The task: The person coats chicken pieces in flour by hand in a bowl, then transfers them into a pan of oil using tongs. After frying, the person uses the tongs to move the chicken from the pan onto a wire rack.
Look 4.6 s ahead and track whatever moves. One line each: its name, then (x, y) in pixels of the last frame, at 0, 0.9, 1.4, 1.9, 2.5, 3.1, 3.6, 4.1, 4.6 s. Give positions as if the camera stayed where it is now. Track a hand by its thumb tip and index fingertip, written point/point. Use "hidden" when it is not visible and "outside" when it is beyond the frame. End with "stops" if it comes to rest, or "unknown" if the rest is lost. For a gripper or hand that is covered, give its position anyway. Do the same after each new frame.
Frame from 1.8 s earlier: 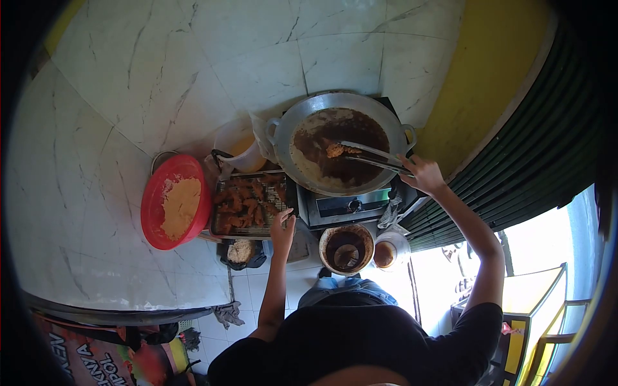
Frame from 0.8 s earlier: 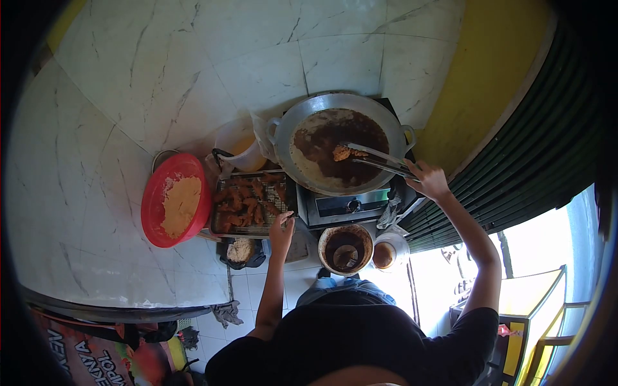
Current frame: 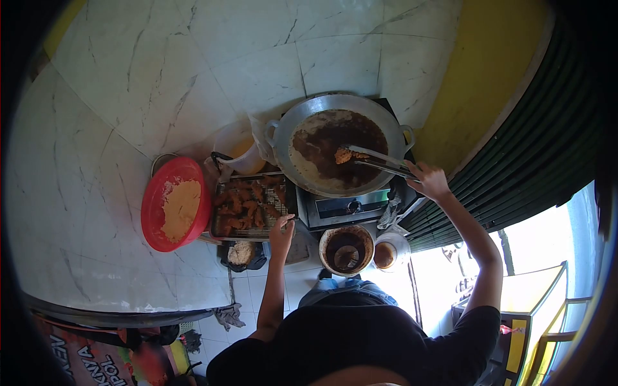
metal tongs: (382, 161) (382, 161) (380, 161) (380, 159) (386, 156) (288, 150) (243, 177) (255, 175) (257, 153)
fried chicken piece: (344, 155) (343, 154) (341, 156) (342, 152) (348, 147) (226, 165) (219, 196) (236, 193) (234, 188)
right hand: (411, 181)/(408, 162) (410, 182)/(407, 162) (409, 181)/(405, 163) (410, 179)/(406, 160) (415, 177)/(412, 158) (326, 155)/(309, 134) (256, 169)/(251, 166) (261, 171)/(255, 167) (285, 155)/(280, 138)

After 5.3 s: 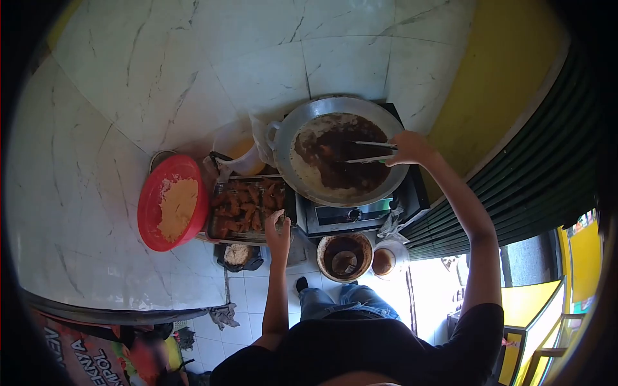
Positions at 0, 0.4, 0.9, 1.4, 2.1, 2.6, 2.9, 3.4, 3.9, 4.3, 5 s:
metal tongs: (371, 152) (356, 148) (362, 148) (374, 148) (377, 159) (379, 160) (379, 159) (379, 162) (379, 159) (377, 165) (384, 160)
fried chicken piece: hidden (325, 147) (330, 146) (330, 134) (333, 146) (336, 148) (336, 146) (336, 150) (336, 146) (335, 153) (340, 144)
left hand: (287, 220)/(282, 212) (288, 222)/(282, 215) (282, 222)/(278, 215) (289, 221)/(286, 214) (292, 224)/(291, 216) (292, 223)/(290, 216) (291, 223)/(290, 216) (291, 223)/(291, 216) (291, 223)/(290, 217) (291, 224)/(291, 217) (295, 230)/(293, 224)
right hand: (391, 166)/(395, 146) (375, 156)/(379, 143) (388, 160)/(387, 145) (402, 171)/(400, 149) (407, 184)/(404, 162) (408, 185)/(406, 165) (407, 185)/(406, 165) (407, 186)/(406, 165) (407, 185)/(406, 165) (407, 187)/(404, 167) (414, 188)/(413, 167)

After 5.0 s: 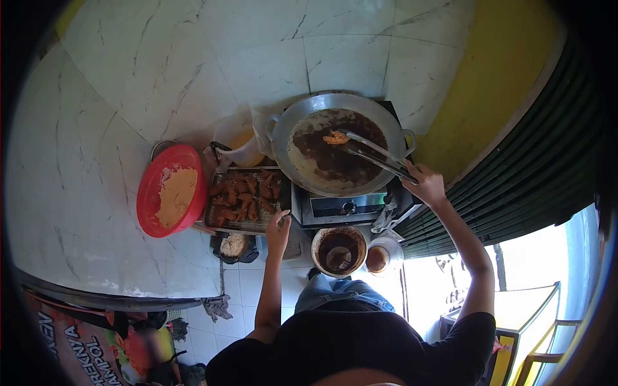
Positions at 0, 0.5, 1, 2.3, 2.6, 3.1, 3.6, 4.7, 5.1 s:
metal tongs: (377, 152) (365, 138) (263, 170) (313, 133) (350, 143) (346, 155) (354, 152) stops
fried chicken piece: (336, 138) (318, 132) (240, 188) (268, 220) stops
left hand: (289, 219)/(287, 212) (260, 233)/(256, 228) (217, 237)/(216, 232) (212, 212)/(210, 206) (250, 212)/(246, 206) (268, 230)/(263, 224) (271, 211)/(268, 205) stops
right hand: (406, 181)/(404, 160) (394, 159)/(386, 136) (273, 169)/(260, 156) (323, 144)/(332, 117) (370, 151)/(381, 135) (365, 160)/(371, 147) (375, 158)/(376, 146) stops

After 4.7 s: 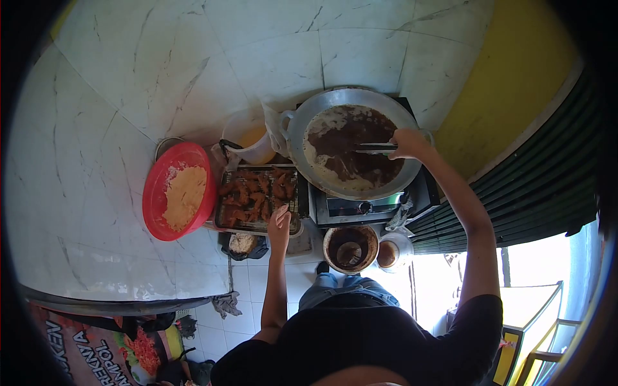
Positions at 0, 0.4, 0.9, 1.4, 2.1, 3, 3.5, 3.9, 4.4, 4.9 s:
metal tongs: (373, 148) (372, 152) (397, 154) (404, 161) (338, 168) (258, 185) (242, 178) (255, 195) stops
left hand: (288, 214)/(285, 206) (290, 215)/(287, 207) (298, 213)/(296, 205) (303, 213)/(301, 206) (283, 295)/(281, 289) (171, 253)/(165, 248) (156, 244)/(153, 241) (154, 220)/(151, 216) (145, 210)/(145, 206) (147, 204)/(147, 201)
right hand: (393, 158)/(395, 146) (394, 163)/(394, 148) (425, 172)/(425, 159) (432, 184)/(432, 168) (366, 209)/(369, 193) (245, 212)/(259, 200) (213, 198)/(214, 191) (182, 205)/(185, 197) (189, 186)/(193, 184) (188, 181)/(191, 176)

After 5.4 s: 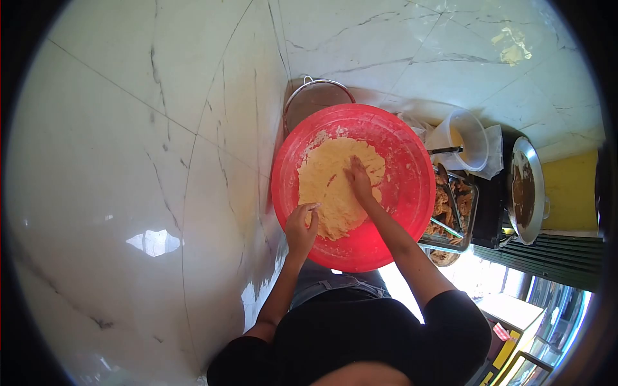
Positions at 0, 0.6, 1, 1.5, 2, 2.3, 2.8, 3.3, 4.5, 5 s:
flour-coated raw chicken piece: hidden hidden hidden hidden hidden hidden (350, 210) (349, 184) (343, 184) (348, 185)
left hand: (315, 211)/(315, 207) (315, 211)/(316, 207) (315, 211)/(315, 207) (314, 211)/(315, 207) (314, 211)/(314, 207) (316, 212)/(316, 207) (316, 211)/(316, 207) (315, 212)/(316, 208) (324, 187)/(312, 180) (341, 173)/(340, 168)
right hand: (349, 170)/(351, 159) (362, 166)/(364, 163) (356, 174)/(362, 173) (375, 169)/(380, 168) (343, 219)/(349, 202) (339, 216)/(347, 204) (338, 213)/(350, 205) (353, 172)/(365, 175) (355, 190)/(362, 184) (362, 179)/(361, 176)

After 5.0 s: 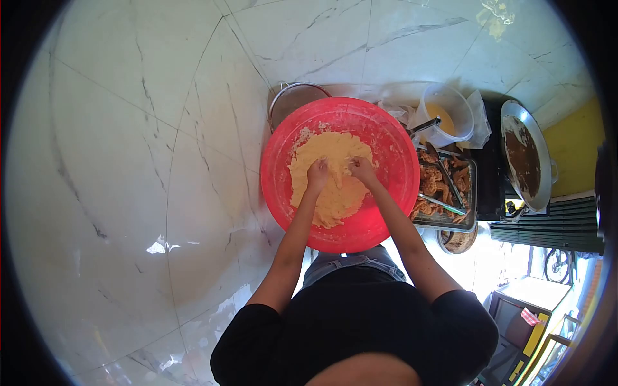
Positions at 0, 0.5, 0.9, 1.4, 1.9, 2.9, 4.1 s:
left hand: (327, 164)/(326, 159) (349, 187)/(340, 168) (350, 180)/(339, 161) (355, 192)/(340, 169) (324, 181)/(309, 169) (316, 184)/(311, 181) (328, 180)/(312, 166)
right hand: (348, 167)/(347, 164) (352, 178)/(354, 172) (352, 175)/(354, 170) (354, 171)/(355, 166) (339, 182)/(350, 179) (338, 169)/(341, 165) (342, 178)/(348, 164)

